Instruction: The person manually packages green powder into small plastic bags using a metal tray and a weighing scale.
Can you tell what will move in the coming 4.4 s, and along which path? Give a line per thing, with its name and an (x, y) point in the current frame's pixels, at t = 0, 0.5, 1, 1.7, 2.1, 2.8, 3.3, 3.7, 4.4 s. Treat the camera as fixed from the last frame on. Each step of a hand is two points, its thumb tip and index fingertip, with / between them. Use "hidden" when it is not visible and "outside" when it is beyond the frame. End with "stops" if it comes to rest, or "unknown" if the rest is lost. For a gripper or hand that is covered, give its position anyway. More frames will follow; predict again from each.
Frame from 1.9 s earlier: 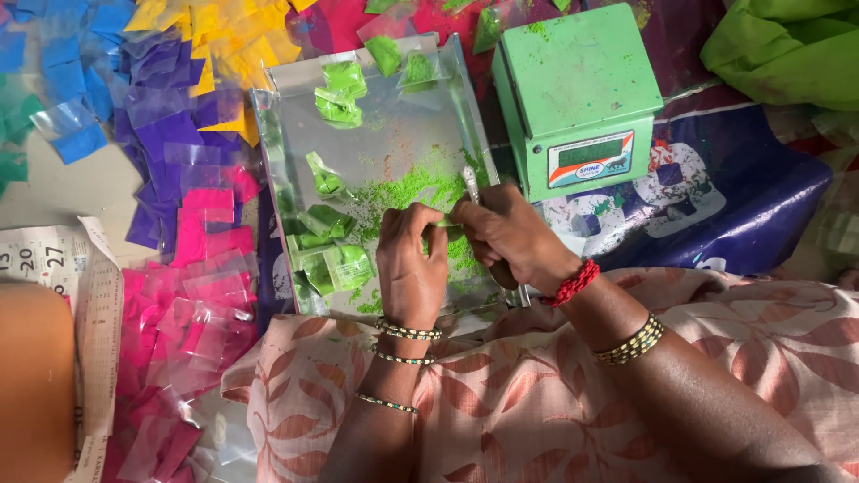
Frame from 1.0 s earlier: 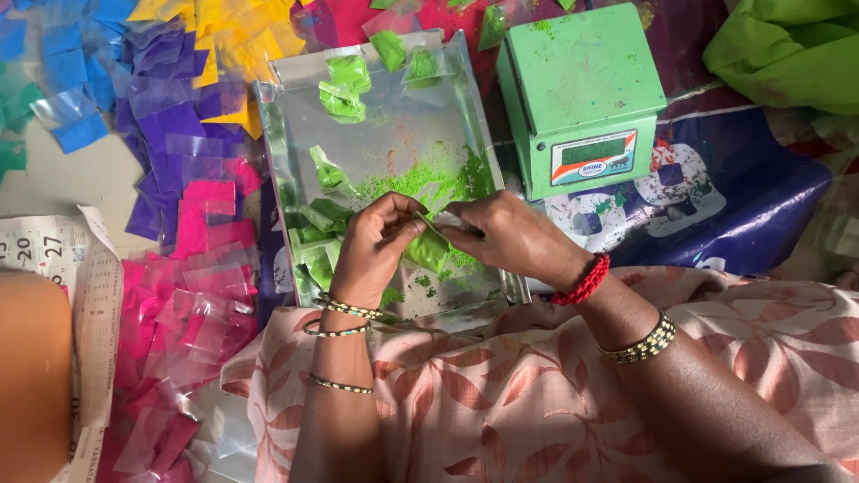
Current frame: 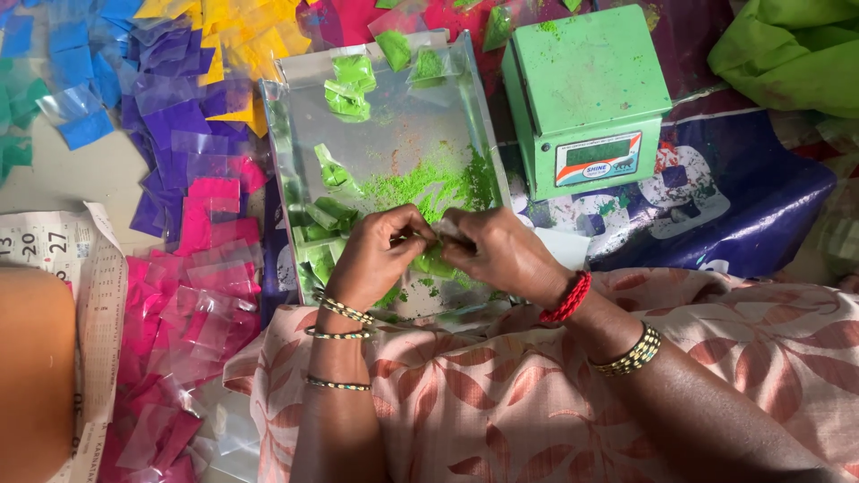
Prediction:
metal spoon: (472, 244) (477, 238) (478, 242) (474, 239) (477, 237) (496, 230) (490, 232) stops
small bag of green powder: (432, 256) (432, 256) (433, 259) (434, 254) (434, 255) (429, 239) (428, 242) (429, 236) (429, 233)
left hand: (427, 241)/(429, 239) (428, 236)/(430, 232) (434, 238)/(433, 232) (434, 238)/(433, 236) (434, 238)/(432, 234) (422, 218)/(421, 217) (423, 220)/(421, 203) (423, 218)/(422, 200) (442, 236)/(434, 209)
right hand: (445, 251)/(453, 236) (449, 244)/(461, 233) (450, 247)/(465, 234) (448, 244)/(462, 227) (447, 239)/(457, 227) (454, 219)/(451, 221) (447, 222)/(446, 223) (450, 223)/(450, 219) (456, 212)/(458, 204)

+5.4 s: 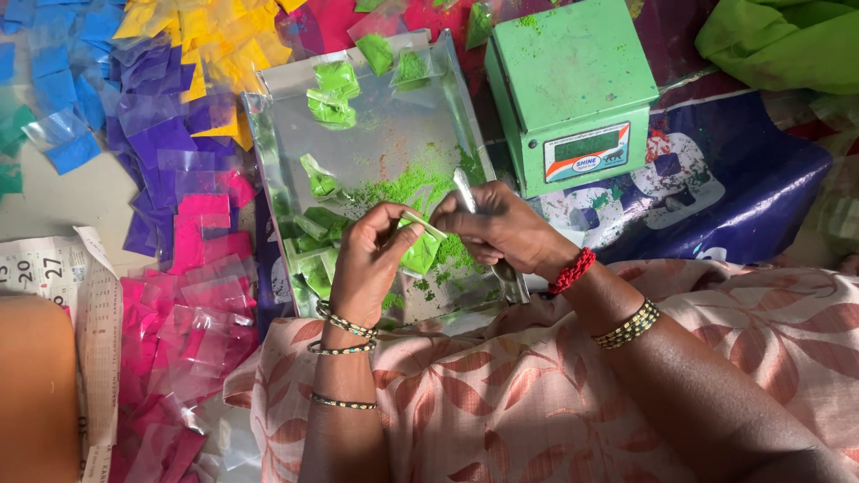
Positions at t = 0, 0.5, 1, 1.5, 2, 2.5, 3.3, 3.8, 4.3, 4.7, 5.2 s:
metal spoon: (486, 231) (468, 240) (467, 238) (464, 248) (444, 251) (440, 256) (436, 249) (435, 250) (438, 243) (432, 252) (437, 256)
small bag of green powder: (420, 244) (418, 261) (423, 258) (422, 271) (413, 266) (411, 275) (415, 257) (418, 256) (419, 247) (410, 260) (408, 265)
bunch of pink powder packets: (196, 262) (196, 262) (196, 262) (196, 262) (196, 262) (199, 279) (203, 278) (175, 154) (185, 56) outside outside
bunch of pink powder packets: (172, 352) (172, 352) (172, 352) (172, 352) (172, 352) (172, 352) (172, 352) (172, 352) (172, 352) (172, 352) (156, 386)
left hand: (421, 227)/(419, 224) (421, 244)/(421, 237) (422, 245)/(419, 241) (424, 253)/(424, 245) (360, 257)/(346, 227) (245, 280)/(159, 223) (207, 266)/(170, 254) (147, 136)/(139, 155) unknown
right hand: (443, 223)/(439, 226) (439, 251)/(444, 239) (436, 243)/(445, 236) (443, 264)/(446, 251) (423, 266)/(430, 249) (422, 273)/(429, 256) (432, 268)/(437, 255) (434, 269)/(434, 255) (440, 263)/(437, 249) (428, 274)/(430, 258) (429, 278)/(427, 258)

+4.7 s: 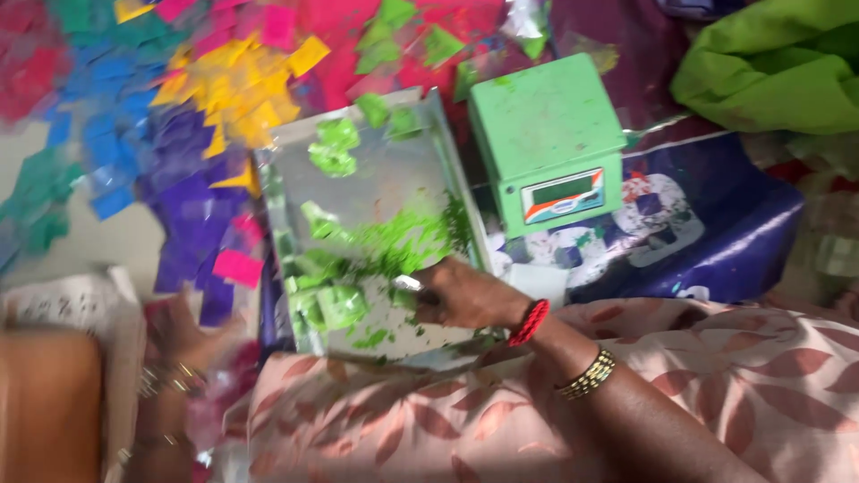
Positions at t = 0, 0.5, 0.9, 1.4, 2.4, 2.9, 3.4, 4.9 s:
metal spoon: (427, 293) (432, 297) (431, 297) (435, 296) (437, 283) (458, 258) (451, 254) (463, 258)
small bag of green powder: (405, 301) (404, 305) (403, 304) (409, 306) (413, 289) (414, 264) (410, 273) (412, 281)
bunch of pink powder packets: (221, 382) (175, 407) (177, 386) (148, 391) (197, 41) (316, 46) stops
left hand: (234, 316)/(190, 284) (222, 374)/(157, 362) (202, 365)/(124, 375) (169, 362)/(132, 358) (129, 22)/outside (400, 245)/(409, 226) (405, 259)/(405, 254) (415, 270)/(410, 265)
right hand: (422, 315)/(425, 298) (423, 317)/(423, 298) (421, 316)/(424, 301) (425, 311)/(425, 300) (433, 300)/(441, 290) (425, 266)/(428, 267) (426, 269)/(432, 265) (426, 258)/(429, 259)

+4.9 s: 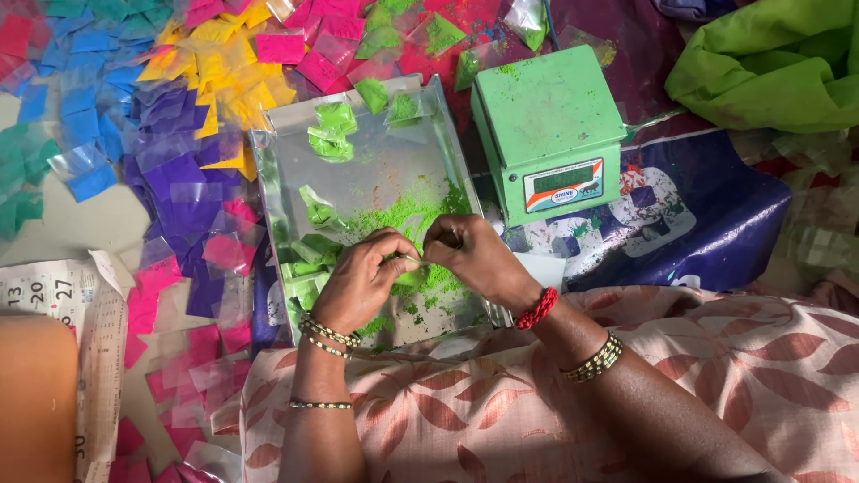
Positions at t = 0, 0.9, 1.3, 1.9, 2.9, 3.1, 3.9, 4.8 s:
metal spoon: (463, 252) (448, 262) (460, 250) (448, 253) (475, 242) (476, 242) (655, 169) hidden
small bag of green powder: (412, 275) (400, 298) (400, 292) (381, 287) (427, 235) (428, 236) (399, 227) (387, 230)
left hand: (416, 263)/(409, 258) (401, 257)/(405, 258) (402, 247)/(403, 248) (400, 241)/(402, 244) (436, 238)/(433, 221) (429, 230)/(429, 226) (393, 215)/(391, 217) (375, 217)/(375, 218)
right hand: (427, 252)/(428, 253) (424, 272)/(423, 264) (421, 256)/(419, 257) (417, 258)/(419, 254) (438, 214)/(446, 227) (438, 211)/(438, 222) (604, 181)/(601, 187) unknown

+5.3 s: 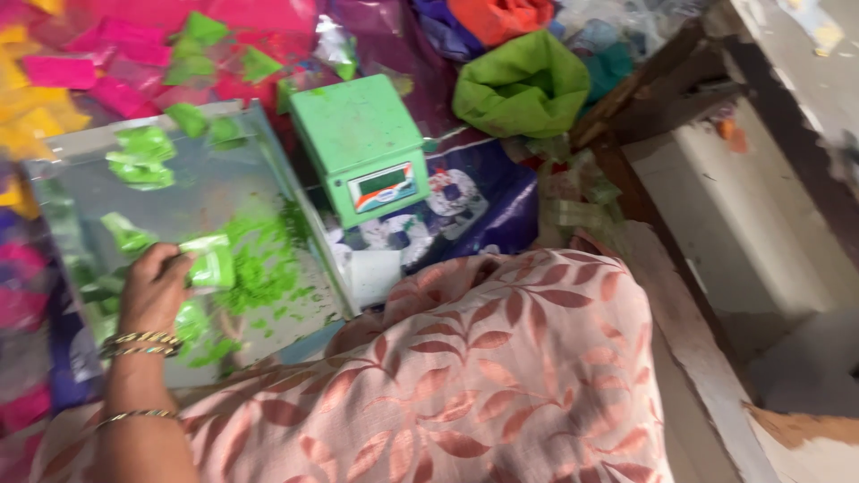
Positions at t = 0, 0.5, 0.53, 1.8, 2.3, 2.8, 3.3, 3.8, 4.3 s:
metal spoon: hidden hidden hidden (338, 310) (338, 270) (333, 257) (324, 258) (319, 264) (312, 267)
small bag of green powder: (208, 263) (168, 278) (164, 279) hidden (93, 248) stops
small bag of green powder: (140, 170) (140, 170) (140, 170) (160, 183) (209, 203) (280, 243) (282, 236) (267, 219) (270, 212)
left hand: (195, 255)/(194, 260) (158, 268)/(151, 275) (151, 267)/(144, 274) (153, 191)/(147, 168) (204, 198)/(194, 193) (288, 240)/(281, 236) (283, 238)/(278, 224) (265, 237)/(261, 210) (265, 241)/(265, 216)

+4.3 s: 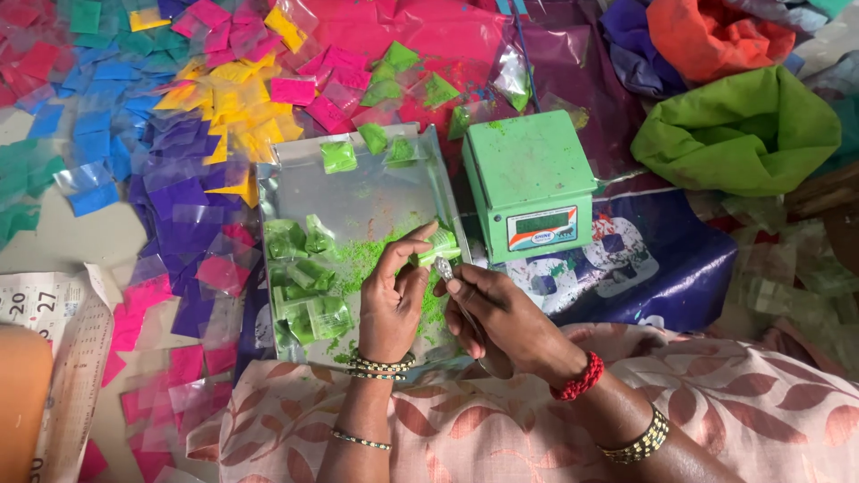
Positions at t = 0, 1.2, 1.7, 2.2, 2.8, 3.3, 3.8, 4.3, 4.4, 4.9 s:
metal spoon: (466, 311) (466, 298) (474, 322) (467, 299) (465, 291) (476, 298) (466, 293) (474, 304) (471, 304) (471, 320)
small bag of green powder: (439, 248) (449, 259) (453, 256) (452, 257) (450, 254) (453, 254) (448, 254) (450, 255) stops
left hand: (424, 270)/(430, 247) (436, 273)/(435, 263) (435, 270)/(434, 263) (441, 273)/(438, 265) (440, 271)/(437, 269) (440, 271)/(435, 271) (433, 268)/(432, 261) (435, 273)/(431, 273) (437, 274)/(431, 275) (438, 274)/(436, 267)
right hand: (452, 281)/(450, 306) (456, 277)/(454, 299) (464, 278)/(461, 294) (458, 275)/(456, 295) (457, 273)/(456, 290) (473, 293)/(470, 275) (453, 273)/(452, 291) (456, 271)/(456, 302) (455, 272)/(456, 301) (468, 269)/(460, 289)

